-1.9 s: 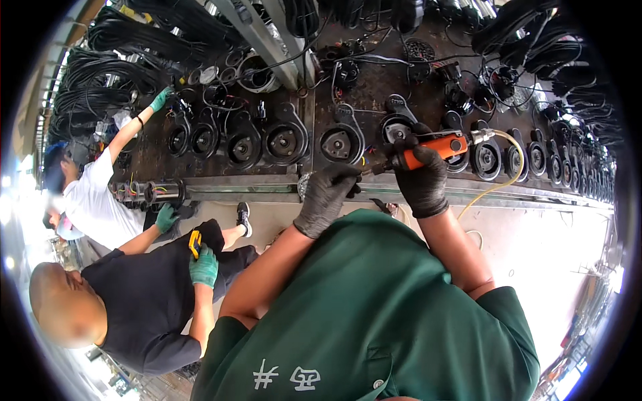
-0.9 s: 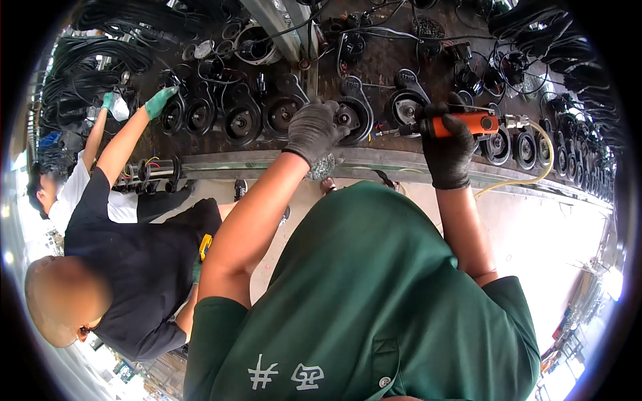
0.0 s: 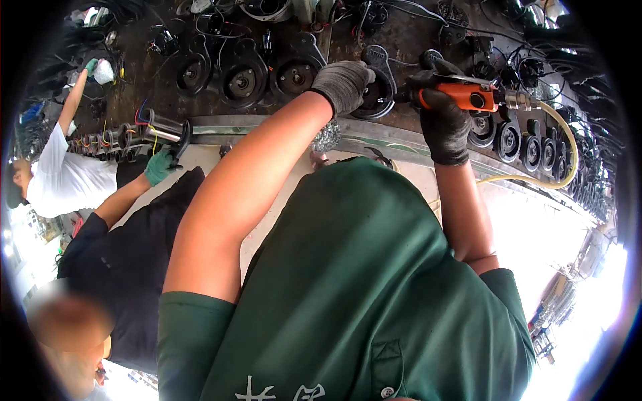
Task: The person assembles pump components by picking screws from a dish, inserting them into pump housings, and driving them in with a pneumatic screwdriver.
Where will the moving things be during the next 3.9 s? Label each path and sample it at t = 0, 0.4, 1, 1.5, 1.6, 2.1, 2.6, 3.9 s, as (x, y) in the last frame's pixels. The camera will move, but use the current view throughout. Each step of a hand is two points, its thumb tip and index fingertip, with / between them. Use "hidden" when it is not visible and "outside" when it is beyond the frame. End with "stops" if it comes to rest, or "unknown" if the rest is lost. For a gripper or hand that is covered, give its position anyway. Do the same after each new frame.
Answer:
orange pneumatic screwdriver: (459, 96) (447, 94) (425, 88) (405, 86) (405, 85) (407, 82) (459, 91) (491, 143)
left hand: (357, 98)/(368, 79) (357, 96)/(369, 79) (359, 89)/(369, 82) (368, 88)/(371, 80) (366, 89)/(369, 80) (365, 90)/(370, 83) (364, 90)/(370, 80) (319, 133)/(312, 123)
right hand: (433, 96)/(434, 64) (413, 97)/(418, 66) (391, 95)/(397, 68) (371, 99)/(370, 76) (372, 97)/(371, 75) (373, 95)/(374, 73) (411, 94)/(420, 61) (473, 143)/(477, 122)

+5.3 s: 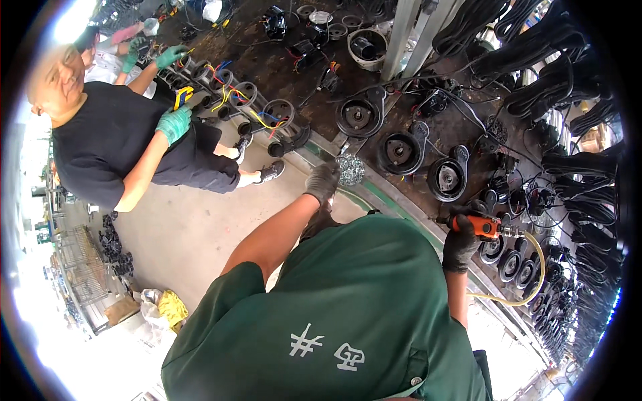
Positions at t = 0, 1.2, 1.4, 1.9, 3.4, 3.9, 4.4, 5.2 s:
orange pneumatic screwdriver: (478, 226) (476, 223) (474, 222) (478, 219) (488, 200) (502, 192) (468, 161) (443, 138)
left hand: (338, 169)/(335, 166) (362, 170)/(364, 163) (346, 173)/(347, 166) (376, 181)/(384, 172) (410, 179)/(413, 180) (392, 149)/(398, 144) (402, 141)/(400, 131) (402, 140)/(401, 133)
right hand: (463, 219)/(473, 203) (458, 217)/(471, 200) (455, 214)/(468, 196) (463, 213)/(472, 194) (478, 195)/(471, 180) (494, 189)/(489, 174) (447, 150)/(460, 137) (415, 140)/(426, 123)

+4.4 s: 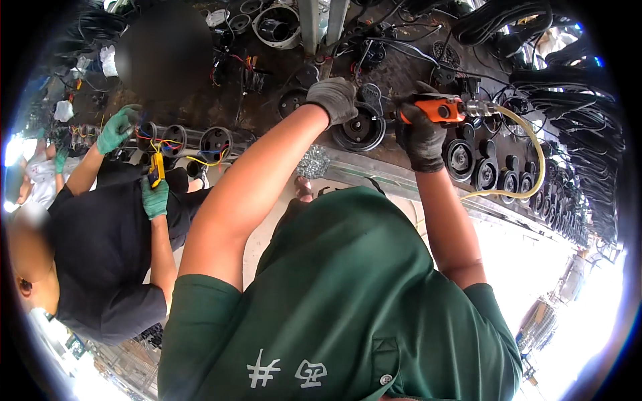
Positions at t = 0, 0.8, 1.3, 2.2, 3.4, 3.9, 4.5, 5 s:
orange pneumatic screwdriver: (434, 110) (399, 96) (399, 94) (449, 127) (424, 125) (420, 113) (363, 111) (380, 106)
left hand: (354, 110)/(347, 100) (354, 109)/(349, 101) (351, 108)/(350, 102) (325, 128)/(333, 121) (336, 147)/(337, 141) (335, 129)/(338, 129) (358, 126)/(346, 125) (354, 129)/(347, 123)
right hand: (408, 108)/(416, 86) (369, 109)/(374, 85) (369, 107)/(372, 88) (435, 125)/(435, 96) (405, 123)/(403, 103) (399, 109)/(403, 88) (342, 127)/(346, 111) (347, 112)/(357, 92)

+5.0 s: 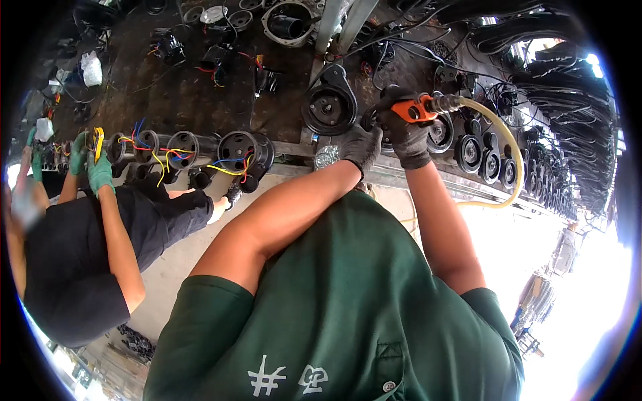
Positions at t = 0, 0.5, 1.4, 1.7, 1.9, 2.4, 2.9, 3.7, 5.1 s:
orange pneumatic screwdriver: (413, 109) (406, 101) (447, 115) (445, 109) (448, 104) (432, 105) (431, 105) (451, 125) (432, 127)
right hand: (380, 115)/(390, 95) (376, 112)/(382, 89) (419, 110)/(428, 93) (421, 106)/(429, 94) (426, 99)/(432, 94) (408, 107)/(416, 90) (408, 107)/(412, 99) (418, 125)/(426, 106) (399, 134)/(407, 114)

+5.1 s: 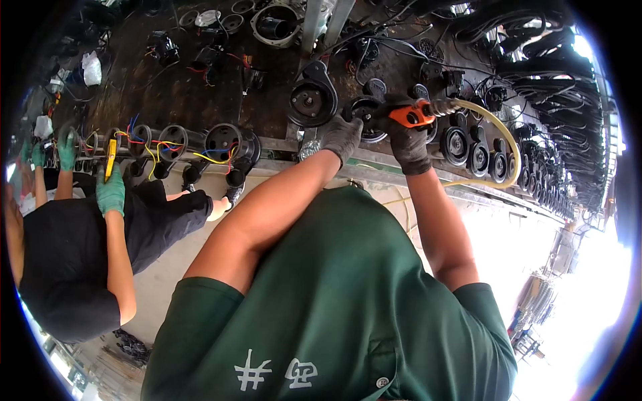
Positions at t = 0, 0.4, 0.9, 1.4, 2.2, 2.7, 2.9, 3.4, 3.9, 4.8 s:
orange pneumatic screwdriver: (411, 114) (410, 93) (395, 90) (397, 87) (375, 84) (474, 167) (477, 178) (493, 184) (515, 179) (504, 169)
left hand: (358, 120)/(344, 118) (360, 118)/(345, 121) (360, 120)/(347, 121) (359, 120)/(347, 117) (356, 120)/(346, 115) (318, 164)/(314, 157) (319, 165)/(320, 153) (303, 148)/(301, 146) (412, 161)/(413, 154) (440, 163)/(440, 154)
right hand: (379, 122)/(386, 103) (380, 97)/(385, 78) (366, 105)/(367, 82) (363, 99)/(366, 85) (351, 101)/(353, 80) (457, 164)/(462, 139) (463, 179)/(464, 157) (482, 184)/(483, 163) (510, 183)/(508, 156) (503, 168)/(498, 147)

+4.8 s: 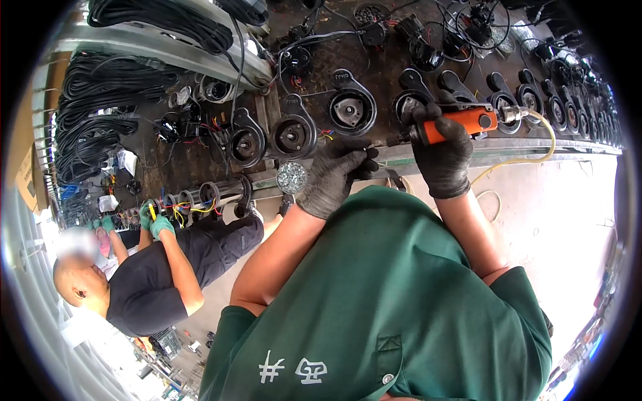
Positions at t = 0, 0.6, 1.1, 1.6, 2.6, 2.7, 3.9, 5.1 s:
orange pneumatic screwdriver: (456, 124) (470, 129) (473, 128) (476, 123) (453, 101) (452, 100) (385, 91) (381, 87)
left hand: (363, 153)/(367, 140) (354, 112)/(357, 99) (344, 110)/(359, 100) (347, 119)/(349, 109) (348, 118)/(345, 111) (349, 118)/(345, 112) (353, 118)/(347, 111) (361, 105)/(358, 99)
right hand: (447, 125)/(438, 94) (460, 123)/(449, 109) (460, 123)/(453, 106) (461, 121)/(451, 107) (438, 100)/(431, 77) (436, 99)/(430, 76) (357, 111)/(355, 87) (355, 107)/(354, 88)

